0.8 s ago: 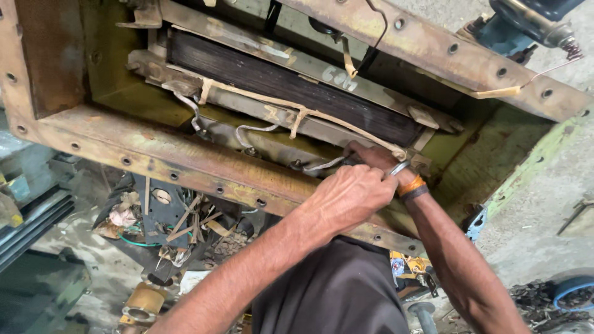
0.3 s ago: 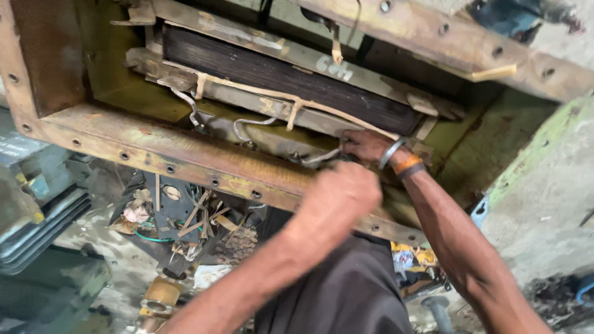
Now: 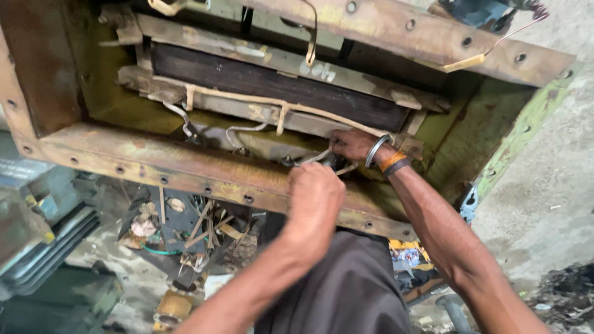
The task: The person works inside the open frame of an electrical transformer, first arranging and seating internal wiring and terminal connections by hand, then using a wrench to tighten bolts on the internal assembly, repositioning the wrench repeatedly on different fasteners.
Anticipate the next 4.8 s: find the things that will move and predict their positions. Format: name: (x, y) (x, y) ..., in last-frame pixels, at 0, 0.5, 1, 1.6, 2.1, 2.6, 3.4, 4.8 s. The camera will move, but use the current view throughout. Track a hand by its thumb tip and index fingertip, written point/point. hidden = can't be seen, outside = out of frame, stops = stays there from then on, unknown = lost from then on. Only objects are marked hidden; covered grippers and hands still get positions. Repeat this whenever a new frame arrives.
L-shaped metal socket wrench: (330, 163) (328, 158) (322, 159) (310, 157) (305, 154) (303, 147) (256, 105) (304, 110)
left hand: (314, 185)/(313, 183) (318, 184)/(318, 189) (303, 178)/(300, 180) (280, 156)/(270, 162) (272, 155)/(268, 148) (277, 156)/(258, 152) (247, 149)/(235, 157) (285, 155)/(273, 159)
right hand: (328, 148)/(330, 145) (329, 147)/(331, 142) (342, 161)/(338, 149) (342, 161)/(338, 150) (343, 162)/(339, 152) (354, 131)/(357, 126) (361, 168)/(375, 162) (386, 183)/(392, 172)

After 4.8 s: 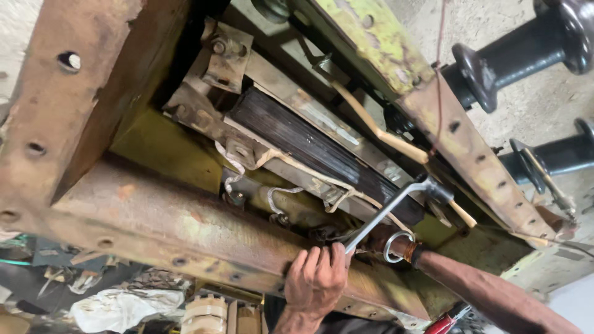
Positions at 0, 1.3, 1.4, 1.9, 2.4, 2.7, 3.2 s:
L-shaped metal socket wrench: (383, 212) (255, 254) (298, 262) (343, 247) (348, 254) (334, 247) (328, 242)
left hand: (351, 249)/(333, 246) (225, 313)/(213, 317) (264, 315)/(255, 311) (361, 289)/(358, 284) (377, 299)/(377, 292) (348, 280)/(342, 273) (329, 264)/(327, 267)
right hand: (363, 248)/(366, 237) (445, 283)/(444, 265) (412, 288)/(424, 258) (338, 223)/(330, 213) (332, 227)/(328, 217) (329, 226)/(324, 213) (328, 223)/(326, 213)

